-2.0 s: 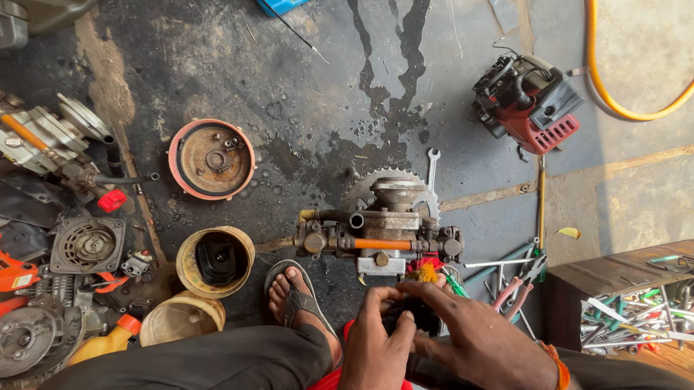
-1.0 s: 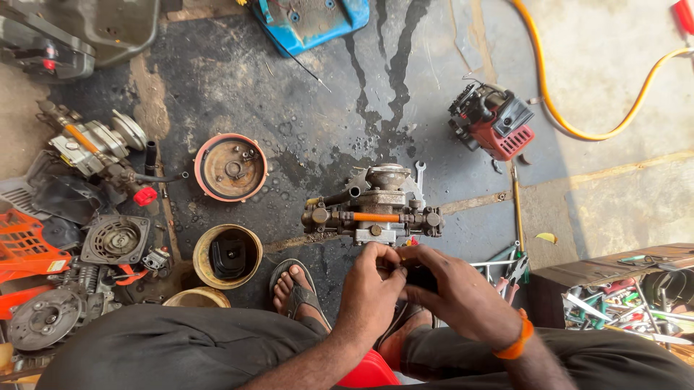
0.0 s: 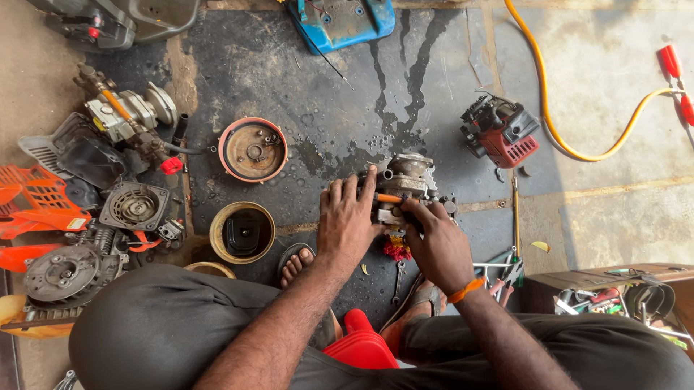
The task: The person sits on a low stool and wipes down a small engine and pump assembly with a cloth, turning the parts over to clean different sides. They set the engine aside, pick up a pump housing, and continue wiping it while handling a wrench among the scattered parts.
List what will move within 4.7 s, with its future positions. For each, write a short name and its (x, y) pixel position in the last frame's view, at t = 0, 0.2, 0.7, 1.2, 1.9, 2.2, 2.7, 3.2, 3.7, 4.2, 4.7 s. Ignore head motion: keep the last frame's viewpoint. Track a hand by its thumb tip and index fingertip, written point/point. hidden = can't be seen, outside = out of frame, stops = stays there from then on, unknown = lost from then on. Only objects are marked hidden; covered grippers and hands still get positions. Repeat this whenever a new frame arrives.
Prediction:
black wiping cloth: (413, 220) (407, 219) (400, 218) (404, 225) (422, 229) (431, 230) (412, 242) (414, 229) (415, 217) stops
left hand: (385, 233)/(368, 168) (383, 232)/(370, 167) (384, 234)/(365, 168) (395, 236)/(369, 172) (383, 243)/(361, 172) (381, 244)/(356, 175) (370, 238)/(361, 173) (380, 227)/(365, 166) (392, 227)/(370, 163) (377, 217)/(372, 160) (395, 224)/(375, 164)
right hand: (403, 222)/(406, 206) (406, 222)/(409, 207) (405, 224)/(406, 209) (403, 231)/(410, 218) (441, 224)/(429, 212) (421, 225)/(421, 219) (395, 245)/(389, 236) (394, 227)/(391, 206) (406, 216)/(407, 209) (404, 214)/(394, 204) (415, 226)/(406, 215)

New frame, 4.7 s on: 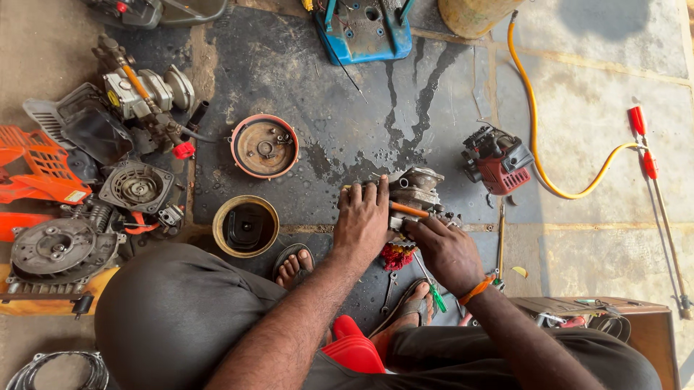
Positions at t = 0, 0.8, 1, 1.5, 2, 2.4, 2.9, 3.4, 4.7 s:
black wiping cloth: (410, 229) (451, 237) (430, 230) (436, 227) (442, 224) (396, 227) (413, 221) (404, 220) (415, 219)
left hand: (392, 236)/(380, 176) (393, 242)/(376, 177) (393, 240)/(377, 179) (390, 240)/(377, 181) (393, 246)/(373, 182) (384, 241)/(371, 185) (396, 244)/(373, 183) (396, 245)/(371, 183) (390, 247)/(365, 183)
right hand: (414, 239)/(407, 227) (444, 239)/(449, 236) (422, 228)/(424, 219) (402, 227)/(399, 218) (436, 218)/(438, 209) (408, 247)/(396, 223) (418, 202)/(418, 198) (400, 230)/(397, 219) (425, 219)/(419, 210)

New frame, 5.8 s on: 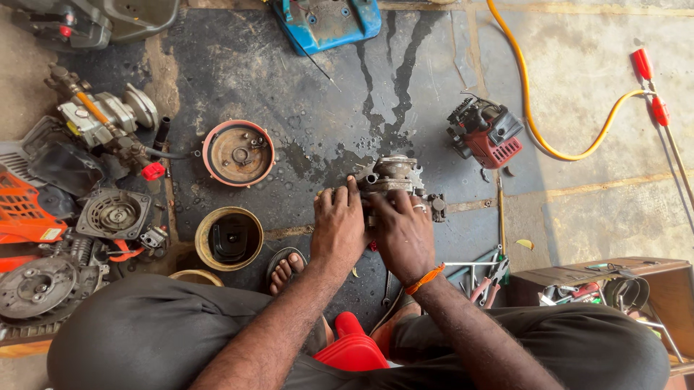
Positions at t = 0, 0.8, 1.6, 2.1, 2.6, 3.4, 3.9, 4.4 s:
black wiping cloth: (371, 203) (371, 206) (413, 194) (427, 228) (412, 239) (408, 194) (414, 217) (407, 232)
left hand: (367, 232)/(346, 176) (378, 236)/(342, 177) (381, 234)/(335, 181) (389, 216)/(347, 172) (374, 209)/(370, 205) (385, 239)/(354, 170) (365, 234)/(384, 167) (367, 236)/(380, 170)
right hand: (377, 218)/(372, 195) (384, 216)/(376, 194) (434, 194)/(428, 183) (434, 209)/(421, 203) (410, 240)/(409, 233) (402, 194)/(407, 184) (420, 235)/(407, 205) (390, 246)/(404, 207)

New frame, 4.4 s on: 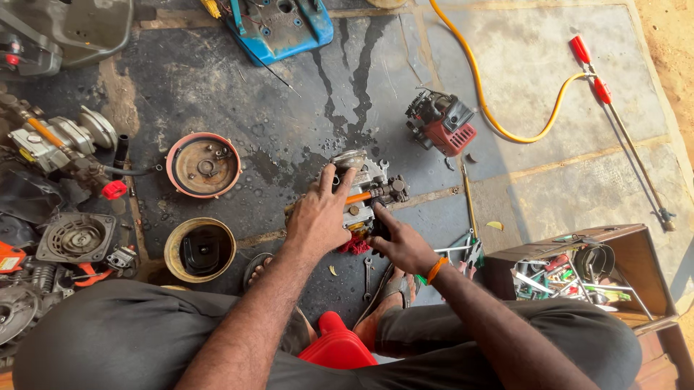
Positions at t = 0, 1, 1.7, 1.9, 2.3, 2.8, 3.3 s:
black wiping cloth: (381, 225) (404, 213) (432, 184) (394, 194) (382, 198) (380, 198) (376, 191)
left hand: (342, 234)/(347, 167) (332, 236)/(342, 167) (365, 242)/(343, 167) (367, 243)/(349, 171) (364, 241)/(353, 173) (365, 235)/(356, 168) (363, 226)/(362, 165)
right hand: (366, 241)/(376, 202) (401, 213)/(402, 206) (423, 184)/(429, 173) (389, 200)/(392, 185) (383, 223)/(372, 202) (374, 216)/(376, 205) (391, 213)/(383, 203)

